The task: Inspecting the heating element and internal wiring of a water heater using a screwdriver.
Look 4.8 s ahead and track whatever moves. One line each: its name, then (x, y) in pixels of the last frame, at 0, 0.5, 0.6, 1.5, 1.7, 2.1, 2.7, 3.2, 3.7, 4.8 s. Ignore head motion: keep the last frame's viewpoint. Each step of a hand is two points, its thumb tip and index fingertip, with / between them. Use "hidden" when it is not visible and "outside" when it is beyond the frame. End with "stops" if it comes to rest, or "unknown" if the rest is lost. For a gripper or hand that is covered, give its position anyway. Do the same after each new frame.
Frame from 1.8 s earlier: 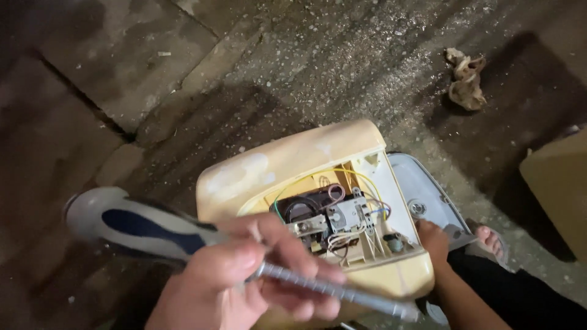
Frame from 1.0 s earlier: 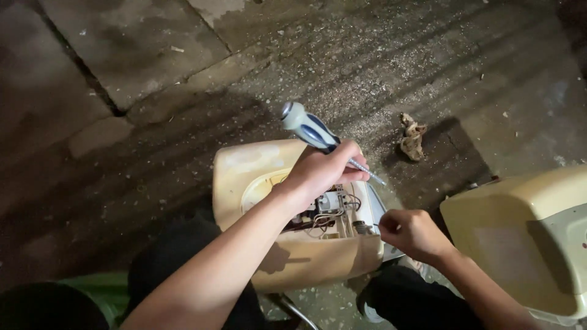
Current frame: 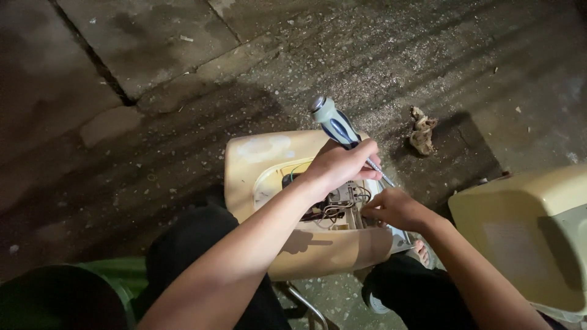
blue and grey screwdriver: (349, 140) (350, 145) (357, 154) (376, 185) (385, 183) (387, 187) (391, 188) (398, 188) (411, 193) (410, 191)
left hand: (378, 155)/(380, 165) (382, 162)/(374, 170) (381, 171)/(371, 179) (388, 204)/(369, 202) (391, 206)/(374, 202) (379, 204)/(377, 203) (396, 204)/(385, 193) (404, 204)/(404, 183) (409, 208)/(417, 181) (408, 211)/(413, 169)
right hand: (363, 211)/(364, 215) (367, 214)/(363, 215) (367, 216)/(361, 215) (364, 218)/(371, 214) (399, 209)/(392, 185) (396, 193)/(393, 171) (397, 184)/(406, 163) (398, 193)/(405, 171) (403, 203)/(413, 180) (404, 198)/(416, 180)

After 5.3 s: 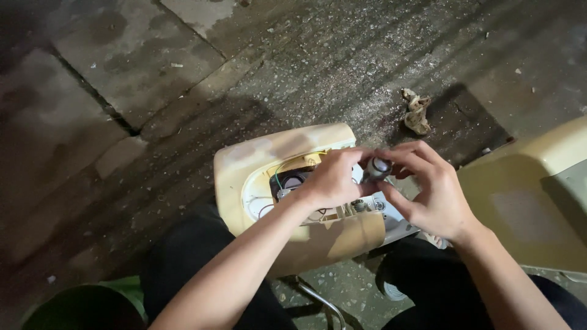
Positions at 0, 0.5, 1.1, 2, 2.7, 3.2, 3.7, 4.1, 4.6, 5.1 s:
left hand: (385, 189)/(381, 165) (382, 190)/(378, 170) (384, 195)/(380, 178) (375, 198)/(387, 145) (381, 194)/(375, 175) (374, 191)/(381, 173) (378, 197)/(380, 161) (372, 189)/(375, 170) (368, 192)/(376, 174) (370, 193)/(376, 176)
right hand: (378, 185)/(380, 156) (376, 189)/(381, 159) (383, 180)/(376, 166) (377, 190)/(371, 161) (375, 187)/(385, 166) (380, 190)/(371, 162) (380, 197)/(364, 165) (370, 185)/(366, 162) (375, 182)/(367, 159) (383, 188)/(373, 161)

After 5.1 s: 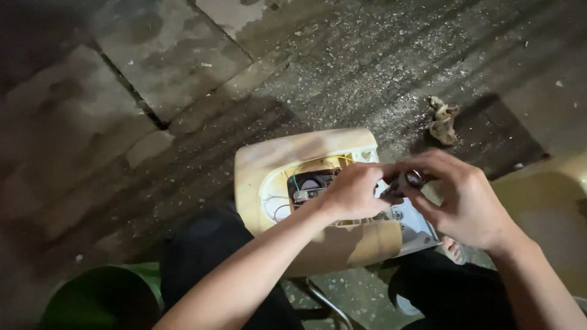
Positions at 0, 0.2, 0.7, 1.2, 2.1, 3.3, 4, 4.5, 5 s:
left hand: (393, 199)/(401, 182) (396, 203)/(402, 177) (393, 196)/(397, 179) (396, 196)/(395, 176) (390, 198)/(393, 183) (395, 194)/(394, 182) (387, 192)/(391, 187) (392, 194)/(393, 184) (390, 201)/(391, 169)
right hand: (408, 195)/(400, 166) (399, 187)/(409, 168) (390, 193)/(410, 175) (390, 194)/(406, 170) (388, 196)/(402, 174) (385, 196)/(398, 173) (391, 191)/(396, 161) (404, 199)/(393, 162) (404, 205)/(393, 168)

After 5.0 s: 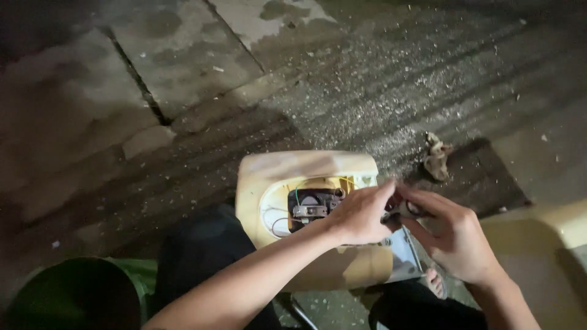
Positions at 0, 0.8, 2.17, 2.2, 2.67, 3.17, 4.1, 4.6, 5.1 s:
blue and grey screwdriver: (404, 209) (396, 214) (394, 211) (392, 212) (391, 208) (385, 210) (385, 205) (367, 187) (279, 147)
left hand: (394, 226)/(398, 194) (394, 231)/(402, 201) (398, 225)/(394, 218) (397, 225)/(390, 219) (397, 222)/(378, 221) (381, 218)/(373, 220) (379, 203)/(382, 204) (380, 203)/(363, 203) (304, 147)/(311, 151)
right hand: (409, 231)/(401, 194) (393, 230)/(396, 198) (384, 223)/(399, 202) (382, 225)/(393, 201) (380, 219)/(400, 199) (371, 217)/(391, 199) (374, 214)/(388, 192) (451, 199)/(441, 210) (397, 285)/(396, 284)

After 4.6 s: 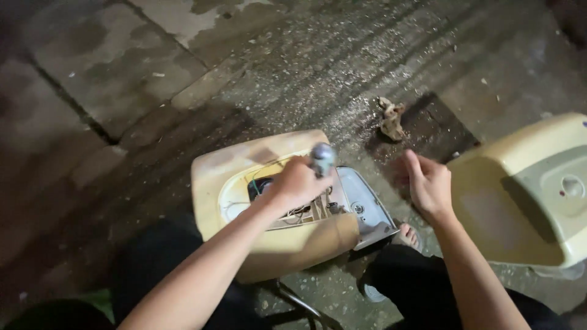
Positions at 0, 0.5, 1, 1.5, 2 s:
blue and grey screwdriver: (322, 163) (219, 139) (219, 133) (240, 139) (259, 136)
left hand: (335, 175)/(322, 179) (246, 134)/(255, 138) (242, 128)/(253, 133) (268, 134)/(272, 134) (279, 138)/(283, 139)
right hand: (402, 159)/(396, 171) (377, 251)/(377, 250) (372, 246)/(374, 249) (388, 225)/(385, 226) (339, 185)/(340, 180)

